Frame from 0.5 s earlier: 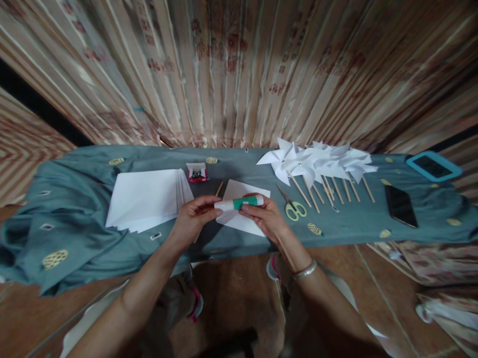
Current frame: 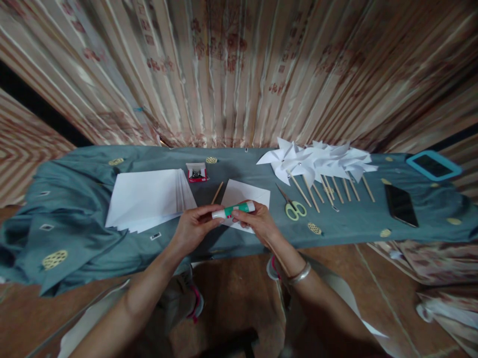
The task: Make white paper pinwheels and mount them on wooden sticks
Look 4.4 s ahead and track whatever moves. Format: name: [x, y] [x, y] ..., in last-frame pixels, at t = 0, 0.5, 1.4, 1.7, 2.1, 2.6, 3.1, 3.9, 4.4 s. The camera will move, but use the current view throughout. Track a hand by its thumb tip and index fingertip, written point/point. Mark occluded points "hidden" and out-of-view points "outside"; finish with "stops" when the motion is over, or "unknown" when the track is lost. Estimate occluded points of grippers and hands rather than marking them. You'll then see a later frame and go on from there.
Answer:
green and white glue stick: [238, 209] [223, 203] [236, 218] [233, 223] [231, 226] [213, 201] [235, 217] [199, 196] [202, 211]
white glue stick cap: [218, 214] [204, 210] [215, 222] [213, 226] [214, 231] [196, 205] [217, 219] [183, 201] [186, 219]
left hand: [228, 220]/[224, 210] [212, 211]/[209, 202] [224, 229]/[222, 216] [219, 231]/[222, 220] [216, 235]/[224, 226] [206, 208]/[202, 198] [227, 226]/[224, 213] [190, 202]/[190, 193] [246, 235]/[251, 225]
right hand: [231, 212]/[236, 211] [248, 202]/[246, 195] [246, 222]/[242, 212] [243, 217]/[242, 230] [238, 215]/[240, 233] [255, 206]/[250, 203] [246, 218]/[241, 213] [261, 222]/[260, 213] [260, 240]/[257, 219]

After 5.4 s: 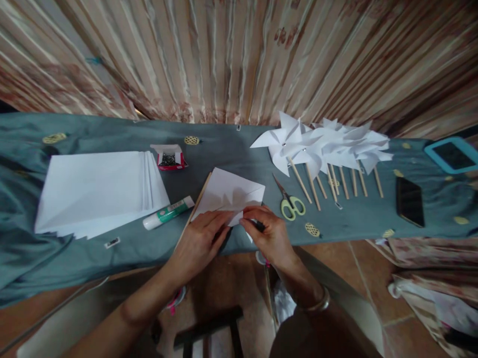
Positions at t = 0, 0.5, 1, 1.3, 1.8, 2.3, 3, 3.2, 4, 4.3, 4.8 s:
white paper square with diagonal cuts: [229, 201] [229, 198] [229, 198] [229, 199] [229, 199] [229, 198] [229, 198] [228, 199] [229, 199] [232, 201] [237, 209]
right hand: [241, 220]/[239, 221] [243, 221]/[235, 214] [241, 222]/[232, 214] [240, 223]/[232, 211] [242, 224]/[231, 211] [241, 222]/[230, 208] [239, 209]/[228, 203] [247, 203]/[235, 196] [239, 215]/[229, 209] [253, 199]/[245, 182] [263, 195]/[260, 182]

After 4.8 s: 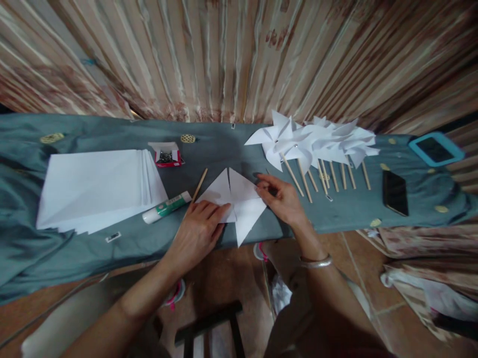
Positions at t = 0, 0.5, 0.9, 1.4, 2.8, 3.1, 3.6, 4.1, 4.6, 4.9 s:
white paper square with diagonal cuts: [233, 203] [239, 207] [242, 208] [240, 207] [238, 204] stops
left hand: [221, 222]/[230, 206] [218, 206]/[228, 200] [238, 231]/[249, 223] [240, 238]/[246, 233] [234, 238]/[242, 230] stops
right hand: [257, 189]/[255, 177] [264, 218]/[263, 204] [277, 219]/[263, 209] [273, 226]/[253, 217] [247, 218]/[242, 216] [246, 217]/[240, 216] [245, 217]/[238, 216] [243, 217]/[237, 212] [242, 211]/[236, 211] [239, 207]/[237, 211]

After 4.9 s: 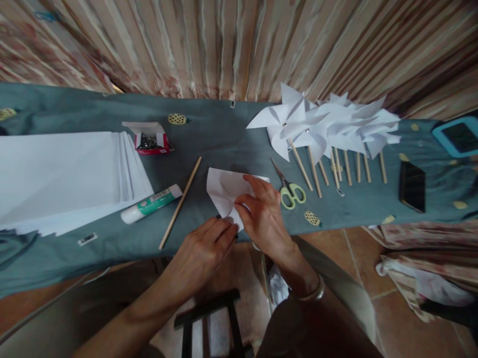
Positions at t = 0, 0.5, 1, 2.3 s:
right hand: [238, 204]/[235, 207] [238, 201]/[237, 182] [242, 192]/[239, 164] [266, 207]/[247, 203]

